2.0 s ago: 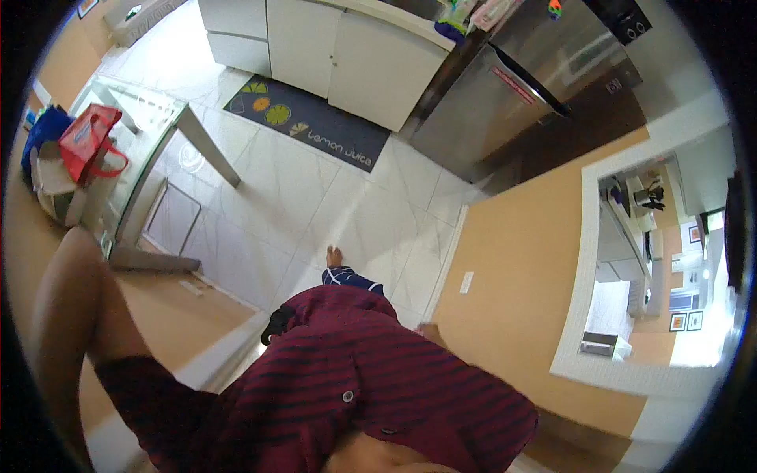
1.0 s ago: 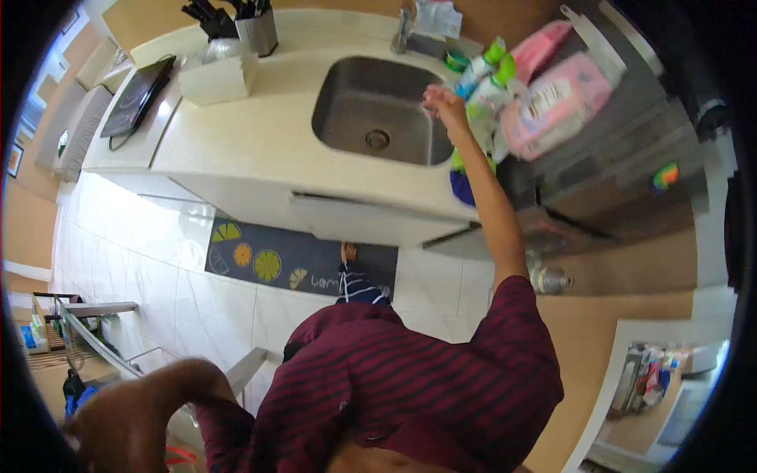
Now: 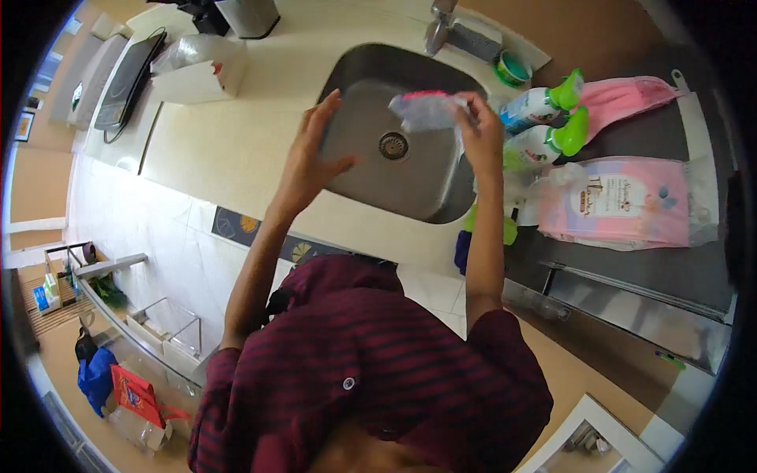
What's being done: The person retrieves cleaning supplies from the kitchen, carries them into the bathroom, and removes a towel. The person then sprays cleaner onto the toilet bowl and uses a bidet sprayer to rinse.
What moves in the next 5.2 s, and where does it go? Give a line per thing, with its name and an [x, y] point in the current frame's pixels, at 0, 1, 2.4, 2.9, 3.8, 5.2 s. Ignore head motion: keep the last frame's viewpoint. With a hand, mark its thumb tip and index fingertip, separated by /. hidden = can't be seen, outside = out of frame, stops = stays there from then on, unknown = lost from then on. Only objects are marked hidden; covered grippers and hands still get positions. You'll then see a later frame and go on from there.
small white and red detergent sachet: [426, 110] [189, 361] [149, 255] [159, 258] [183, 266] [217, 233]
white cabinet door: hidden [242, 197] [218, 232] [218, 232] [218, 232] [239, 211]
white scrub brush: hidden hidden hidden hidden [343, 302] [601, 161]
left hand: [350, 149]/[338, 101] [203, 362]/[204, 363] [158, 279]/[157, 275] [178, 283]/[175, 279] [188, 277]/[190, 274] [225, 236]/[226, 233]
right hand: [454, 106]/[456, 102] [241, 252]/[243, 240] [267, 220]/[267, 215] [300, 162]/[304, 151] [349, 277]/[334, 271] [570, 117]/[574, 119]

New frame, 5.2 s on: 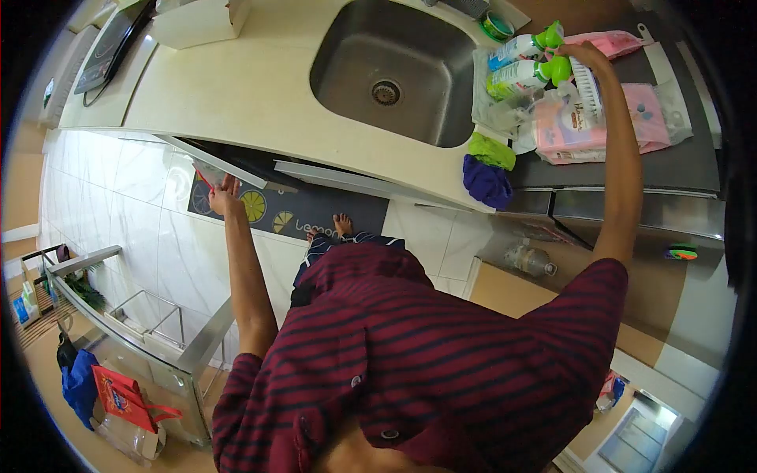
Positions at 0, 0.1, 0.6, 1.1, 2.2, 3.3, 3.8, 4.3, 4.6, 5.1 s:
small white and red detergent sachet: [209, 175] [210, 176] [217, 167] [181, 216] [76, 260] [98, 17] outside outside outside outside
white cabinet door: [225, 168] [225, 168] [240, 161] [217, 162] hidden hidden hidden hidden hidden hidden
white scrub brush: [585, 86] [585, 82] [575, 58] outside hidden hidden outside outside outside outside
green and white spray bottle: [525, 77] [525, 73] [508, 55] [301, 40] [53, 164] [94, 26] outside outside outside outside
left hand: [215, 185]/[215, 183] [214, 184]/[215, 182] [220, 174]/[220, 173] [187, 235]/[189, 231] [78, 264]/[81, 263] [94, 23]/[100, 20] outside outside outside outside
right hand: [557, 50]/[559, 55] [556, 47]/[561, 53] [536, 22]/[544, 29] outside [35, 162]/[39, 153] unknown

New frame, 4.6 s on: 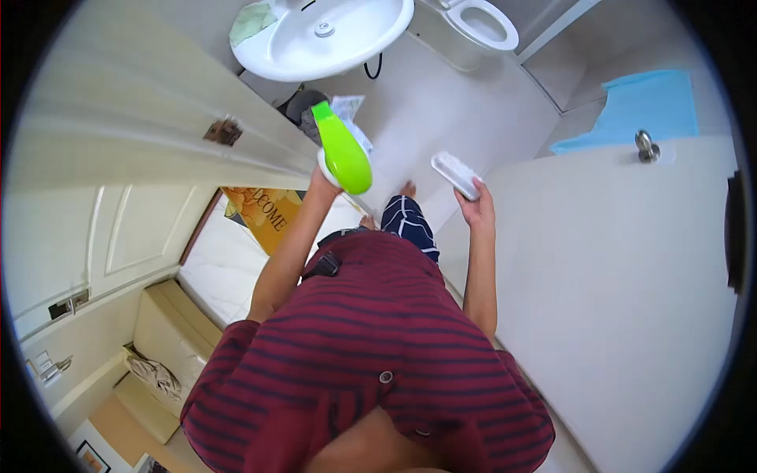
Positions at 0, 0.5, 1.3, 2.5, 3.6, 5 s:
small white and red detergent sachet: [348, 116] [290, 57] [295, 51] [309, 64] [301, 57] [301, 57]
white scrub brush: [455, 175] [371, 25] [337, 43] stops
green and white spray bottle: [342, 151] [305, 75] [349, 38] [342, 34] outside [345, 6]
white door with round metal knob: [603, 284] [603, 284] [603, 284] [603, 284] [603, 284] [460, 127]
left hand: [323, 137]/[344, 133] [323, 75]/[317, 69] [309, 52]/[315, 43] [323, 61]/[322, 55] [495, 125]/[488, 128] [531, 16]/[534, 44]
right hand: [477, 175]/[473, 172] [375, 16]/[385, 13] [340, 30]/[329, 26] [333, 29]/[308, 22] [344, 10]/[330, 4] [536, 41]/[524, 47]

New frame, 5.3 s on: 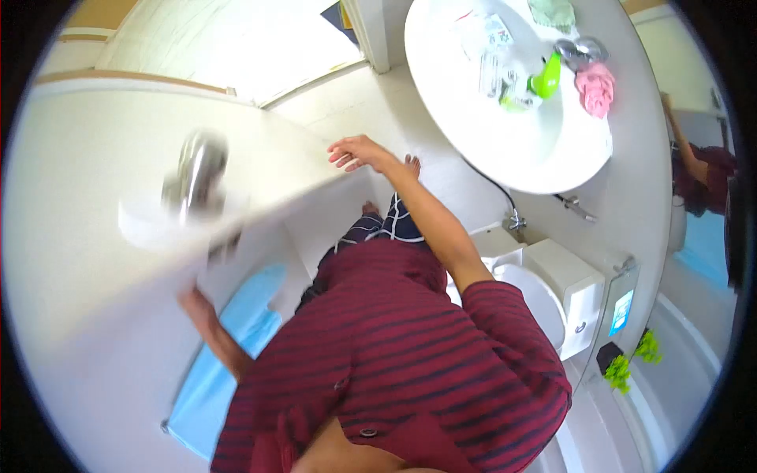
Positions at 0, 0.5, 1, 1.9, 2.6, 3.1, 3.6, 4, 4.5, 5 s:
white door with round metal knob: [154, 177] [220, 172] [220, 172] [220, 172] [178, 223] [176, 99] [191, 65] [181, 60] [121, 143] [121, 143]
small gray lined trash bin: [435, 66] [435, 66] [432, 78] [348, 8] stops
light blue towel: [219, 367] [219, 367] [219, 367] [219, 367] [219, 367] [219, 367] [219, 367] [163, 432] outside outside
left hand: [219, 232]/[205, 213] [338, 138]/[338, 141] [334, 104]/[334, 107] [332, 106]/[331, 108] [193, 271]/[183, 272] [247, 265]/[243, 255] [186, 362]/[182, 363] [169, 418]/[172, 414] [173, 447]/[172, 444] [262, 469]/[236, 454]
right hand: [336, 149]/[332, 151] [429, 73]/[417, 85] [438, 97]/[441, 101] [357, 13]/[357, 17] [265, 312]/[254, 312] [185, 55]/[162, 38] outside outside [208, 243]/[170, 242] [240, 353]/[219, 351]

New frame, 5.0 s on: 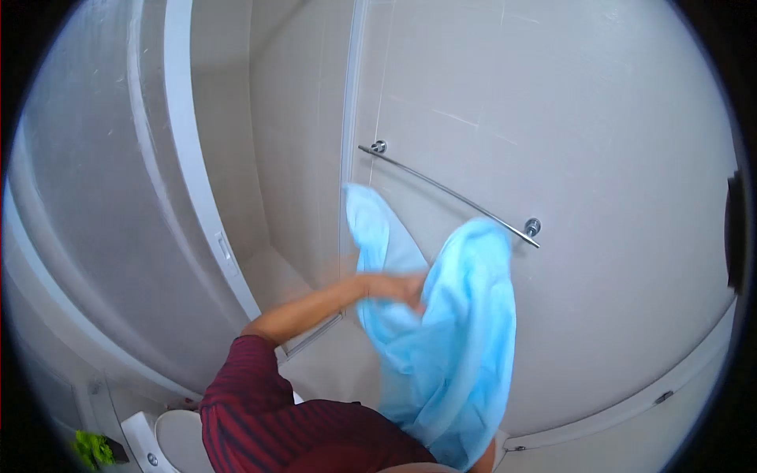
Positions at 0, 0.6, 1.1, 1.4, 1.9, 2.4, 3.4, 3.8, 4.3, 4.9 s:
white door with round metal knob: [639, 438] [639, 438] outside outside [539, 456] [626, 332] stops
light blue towel: [444, 331] [428, 433] [392, 429] [387, 432] [386, 440] outside outside outside outside hidden
left hand: [427, 327]/[454, 291] [458, 397]/[468, 400] [432, 428]/[442, 431] [419, 444]/[426, 442] [419, 455]/[427, 452] outside [622, 466]/[619, 462] unknown
right hand: [465, 375]/[485, 360] outside unknown

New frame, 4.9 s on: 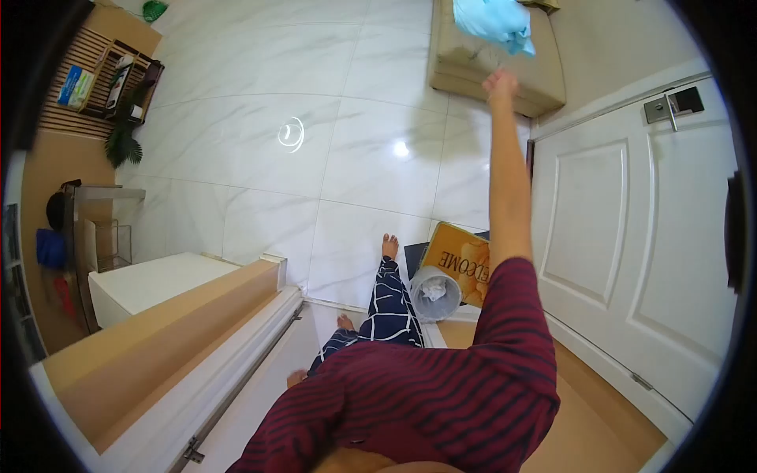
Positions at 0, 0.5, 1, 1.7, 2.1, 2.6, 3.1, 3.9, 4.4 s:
white door with round metal knob: [242, 420] [242, 420] [242, 420] [254, 442] [307, 434] [291, 416] [275, 395] [327, 392] [327, 392]
left hand: [296, 362]/[298, 359] [292, 405]/[292, 398] [291, 461]/[292, 456] outside outside unknown
right hand: [501, 62]/[500, 65] [396, 341]/[393, 340] [371, 396]/[368, 390] outside outside unknown

